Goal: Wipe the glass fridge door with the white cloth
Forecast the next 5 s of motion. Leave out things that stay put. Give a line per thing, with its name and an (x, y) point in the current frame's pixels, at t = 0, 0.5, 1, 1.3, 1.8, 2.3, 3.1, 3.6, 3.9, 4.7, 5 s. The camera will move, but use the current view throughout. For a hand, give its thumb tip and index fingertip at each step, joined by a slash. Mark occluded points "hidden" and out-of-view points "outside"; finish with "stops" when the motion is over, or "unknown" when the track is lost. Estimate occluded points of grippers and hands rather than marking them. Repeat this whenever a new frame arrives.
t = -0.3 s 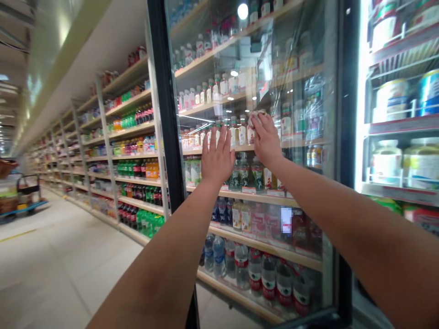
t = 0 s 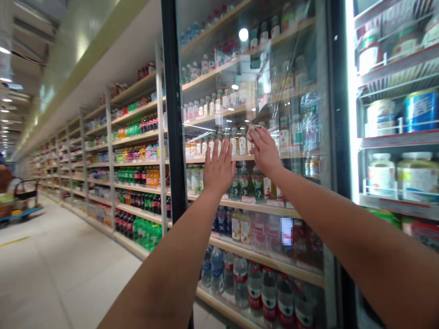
white cloth: (254, 136) (238, 148) (237, 149) (237, 166) (237, 160) (217, 128) (238, 149) (219, 133) (232, 149) (233, 142) (244, 152)
left hand: (233, 161)/(232, 143) (233, 161)/(231, 143) (236, 164)/(238, 150) (242, 174)/(241, 164) (239, 173)/(248, 156) (226, 151)/(232, 133) (234, 162)/(243, 149) (225, 155)/(231, 141) (230, 164)/(239, 152) (236, 163)/(243, 148) (249, 169)/(257, 154)
right hand: (253, 149)/(242, 136) (247, 155)/(234, 143) (247, 151)/(245, 129) (255, 158)/(253, 142) (260, 156)/(264, 140) stops

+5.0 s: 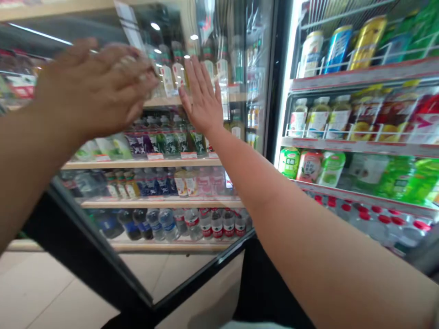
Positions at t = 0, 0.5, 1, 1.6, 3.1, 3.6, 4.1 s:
white cloth: (133, 72) (101, 25) (151, 80) (135, 67) (140, 87) (157, 112) (130, 101)
left hand: (153, 107)/(167, 83) (135, 80)/(137, 41) (155, 103)/(162, 77) (152, 107)/(159, 75) (154, 106)/(156, 89) (161, 126)/(165, 106) (148, 123)/(144, 94)
right hand: (183, 90)/(184, 62) (182, 90)/(186, 63) (182, 89)/(187, 63) (182, 90)/(186, 64) (175, 104)/(180, 81) (173, 104)/(179, 80) (188, 114)/(185, 91)

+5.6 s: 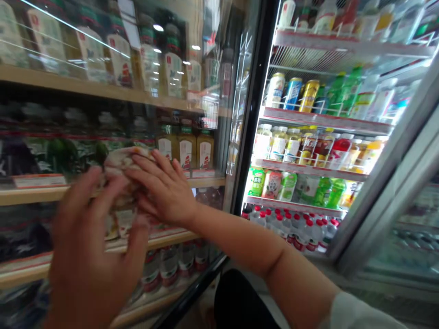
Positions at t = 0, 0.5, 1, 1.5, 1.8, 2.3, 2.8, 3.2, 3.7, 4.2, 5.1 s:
white cloth: (128, 172) (177, 166) (199, 165) (181, 201) (178, 192) (158, 190) (186, 164) (181, 166) (169, 193) (166, 193) (197, 60)
right hand: (136, 192)/(126, 174) (182, 186)/(171, 169) (192, 188)/(189, 167) (182, 209)/(168, 200) (177, 207)/(166, 193) (166, 202)/(139, 193) (180, 190)/(168, 173) (176, 192)/(162, 176) (175, 210)/(153, 199) (182, 201)/(152, 196) (193, 80)/(188, 54)

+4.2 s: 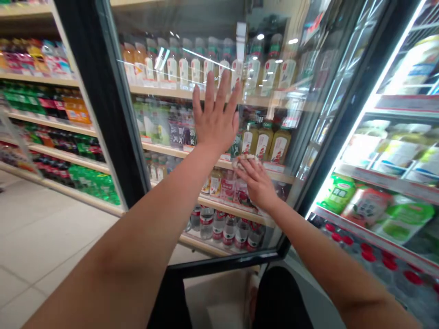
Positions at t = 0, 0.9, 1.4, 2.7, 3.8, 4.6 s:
white cloth: (244, 165) (295, 54) (289, 59) (272, 71) (276, 78) (256, 90)
left hand: (237, 118)/(241, 83) (243, 110)/(248, 70) (247, 110)/(244, 70) (238, 106)/(244, 71) (240, 107)/(244, 70) (242, 105)/(243, 72)
right hand: (253, 175)/(236, 164) (286, 74)/(287, 51) (282, 81)/(279, 58) (267, 88)/(262, 63) (271, 92)/(267, 69) (261, 99)/(250, 79)

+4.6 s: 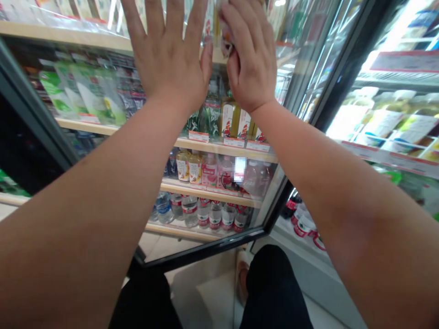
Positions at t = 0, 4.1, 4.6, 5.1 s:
white cloth: (233, 26) hidden (227, 68) (243, 61)

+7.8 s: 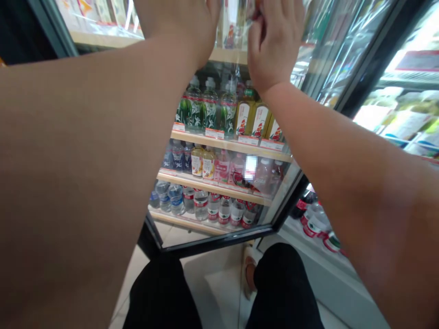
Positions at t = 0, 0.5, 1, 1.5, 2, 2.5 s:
white cloth: (257, 9) (246, 22) (261, 7) (255, 13) (264, 14) (238, 31)
right hand: (260, 25)/outside (251, 37)/outside (251, 48)/outside (243, 58)/(227, 5) (244, 62)/(232, 3) (234, 64)/(217, 29)

